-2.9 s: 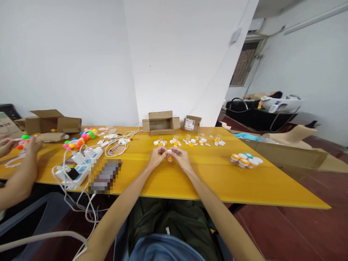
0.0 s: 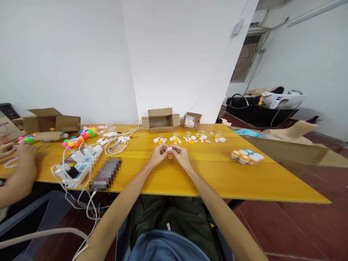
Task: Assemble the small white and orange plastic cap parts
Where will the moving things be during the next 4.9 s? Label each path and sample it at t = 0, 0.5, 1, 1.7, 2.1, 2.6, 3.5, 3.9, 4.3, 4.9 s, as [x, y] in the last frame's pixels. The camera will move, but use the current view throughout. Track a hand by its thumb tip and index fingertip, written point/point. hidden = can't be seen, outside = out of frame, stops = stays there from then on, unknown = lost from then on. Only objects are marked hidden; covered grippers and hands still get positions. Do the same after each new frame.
left hand: [171, 151]/[169, 150] [171, 151]/[168, 151] [169, 150]/[168, 150] [172, 157]/[171, 150] stops

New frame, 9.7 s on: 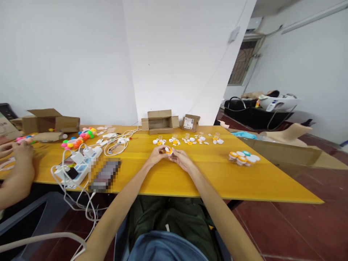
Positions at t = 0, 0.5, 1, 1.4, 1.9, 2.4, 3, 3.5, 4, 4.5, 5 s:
left hand: [171, 155]/[170, 149] [169, 159]/[169, 157] [170, 159]/[166, 155] [169, 159]/[165, 156] [168, 157]/[166, 155] [169, 157]/[167, 154] stops
right hand: [168, 148]/[168, 153] [172, 149]/[172, 152] [166, 151]/[157, 148] [166, 151]/[161, 149] [172, 146]/[173, 144] [167, 150]/[165, 146] [167, 153]/[162, 149] stops

